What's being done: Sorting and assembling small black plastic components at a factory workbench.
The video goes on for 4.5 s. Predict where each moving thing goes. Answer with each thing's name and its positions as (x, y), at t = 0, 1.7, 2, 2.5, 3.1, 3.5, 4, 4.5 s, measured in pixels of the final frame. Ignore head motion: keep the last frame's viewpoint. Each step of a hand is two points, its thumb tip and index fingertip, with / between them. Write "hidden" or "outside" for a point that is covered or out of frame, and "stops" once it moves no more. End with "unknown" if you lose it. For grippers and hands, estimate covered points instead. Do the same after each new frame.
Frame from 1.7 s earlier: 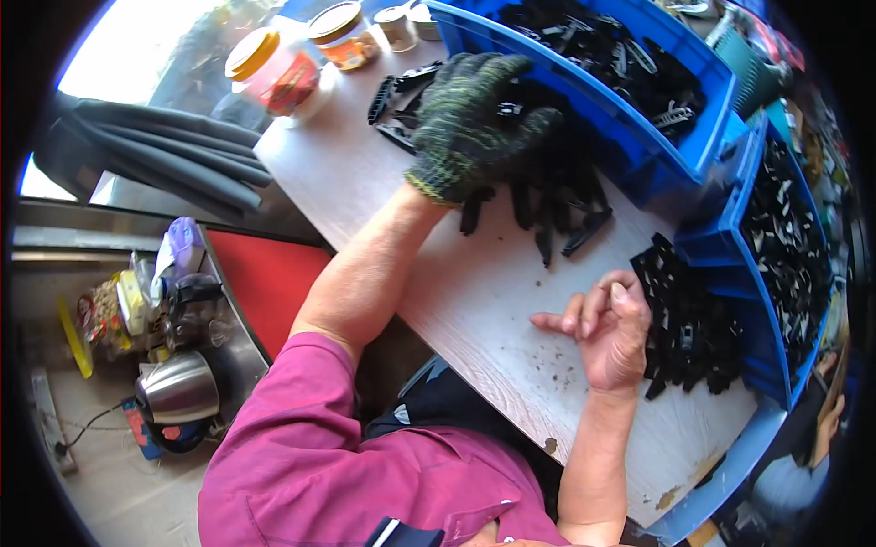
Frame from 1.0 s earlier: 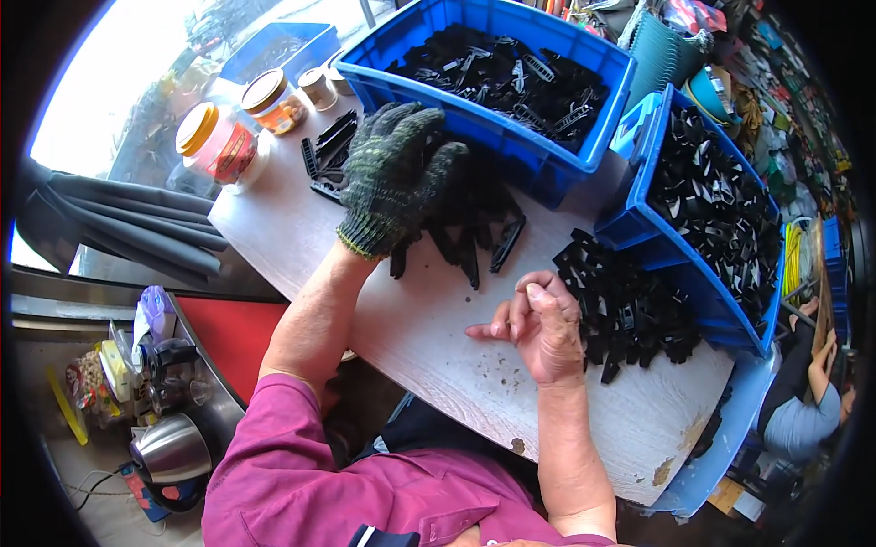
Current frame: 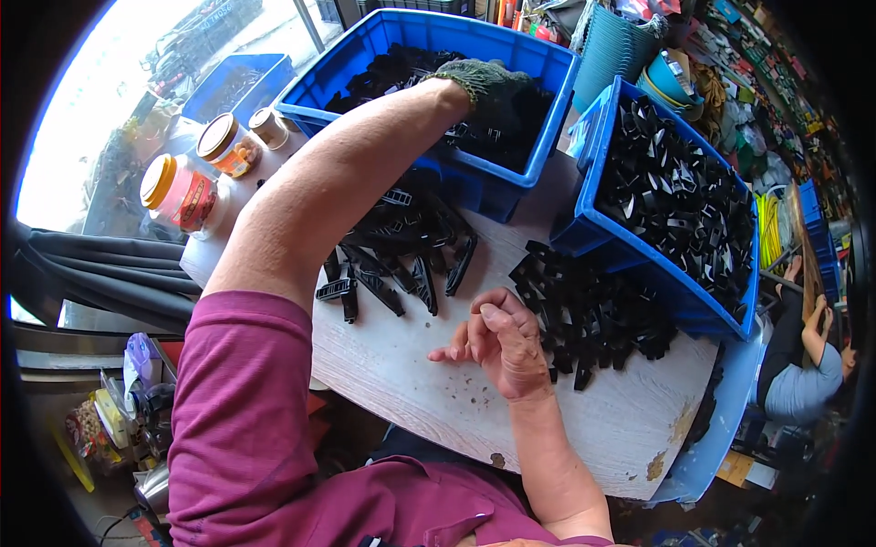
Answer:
handful of black plastic clips: hidden (502, 112) (496, 70) (388, 58) (379, 203) hidden hidden hidden
left hand: (514, 128)/(528, 85) (502, 108)/(506, 96) (492, 85)/(496, 66) (406, 83)/(398, 52) (407, 200)/(380, 146) (404, 195)/(400, 159) (407, 100)/(397, 74) (431, 108)/(427, 94)

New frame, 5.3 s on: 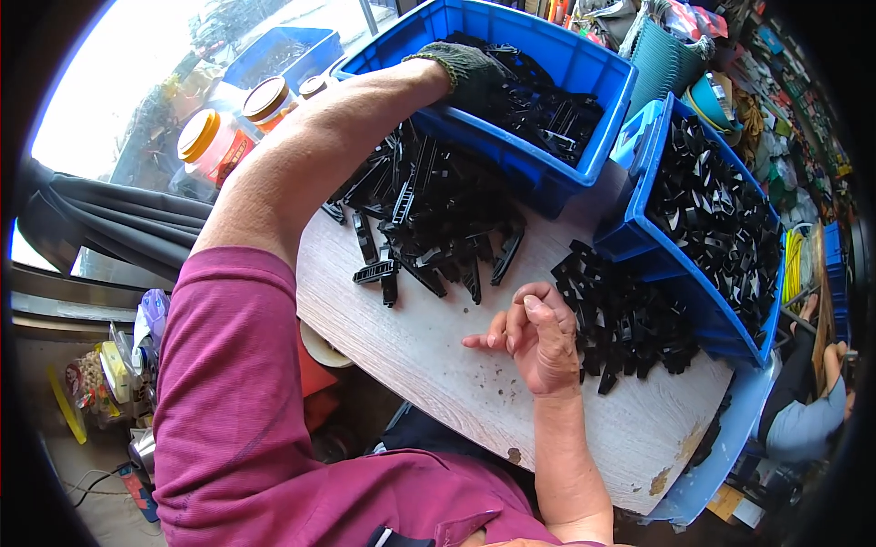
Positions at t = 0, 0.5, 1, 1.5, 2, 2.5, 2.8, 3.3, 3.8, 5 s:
handful of black plastic clips: (495, 93) (478, 69) (407, 29) (363, 146) hidden hidden hidden hidden hidden hidden
handful of black plastic clips: hidden hidden hidden hidden hidden hidden hidden (560, 129) (561, 130) (461, 14)
left hand: (496, 101)/(484, 87) (498, 66)/(493, 52) (414, 20)/outside (389, 134)/(369, 112) (351, 123)/(346, 103) (508, 106)/(509, 54) (542, 161)/(561, 119) (530, 137)/(552, 119) (531, 137)/(549, 123) (475, 33)/outside

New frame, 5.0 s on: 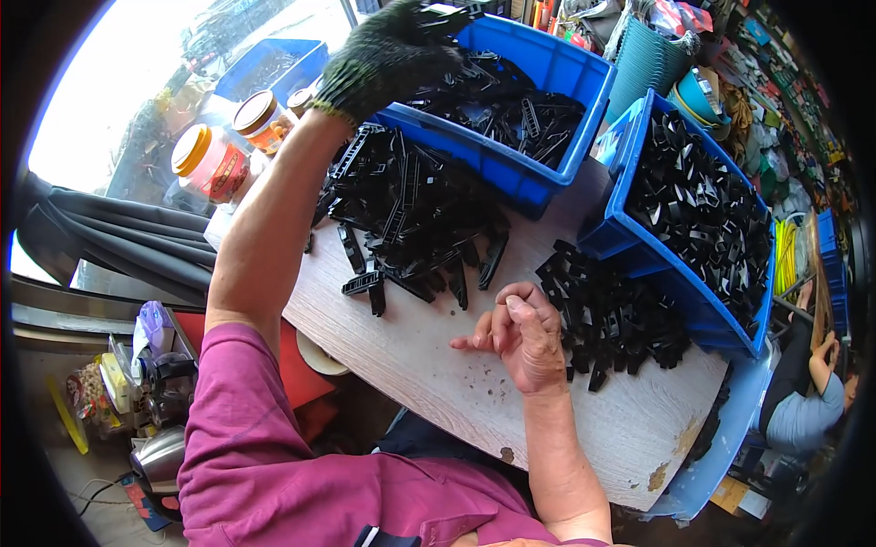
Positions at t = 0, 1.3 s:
handful of black plastic clips: (446, 25) (385, 164)
left hand: (459, 44)/outside (359, 142)/(341, 115)

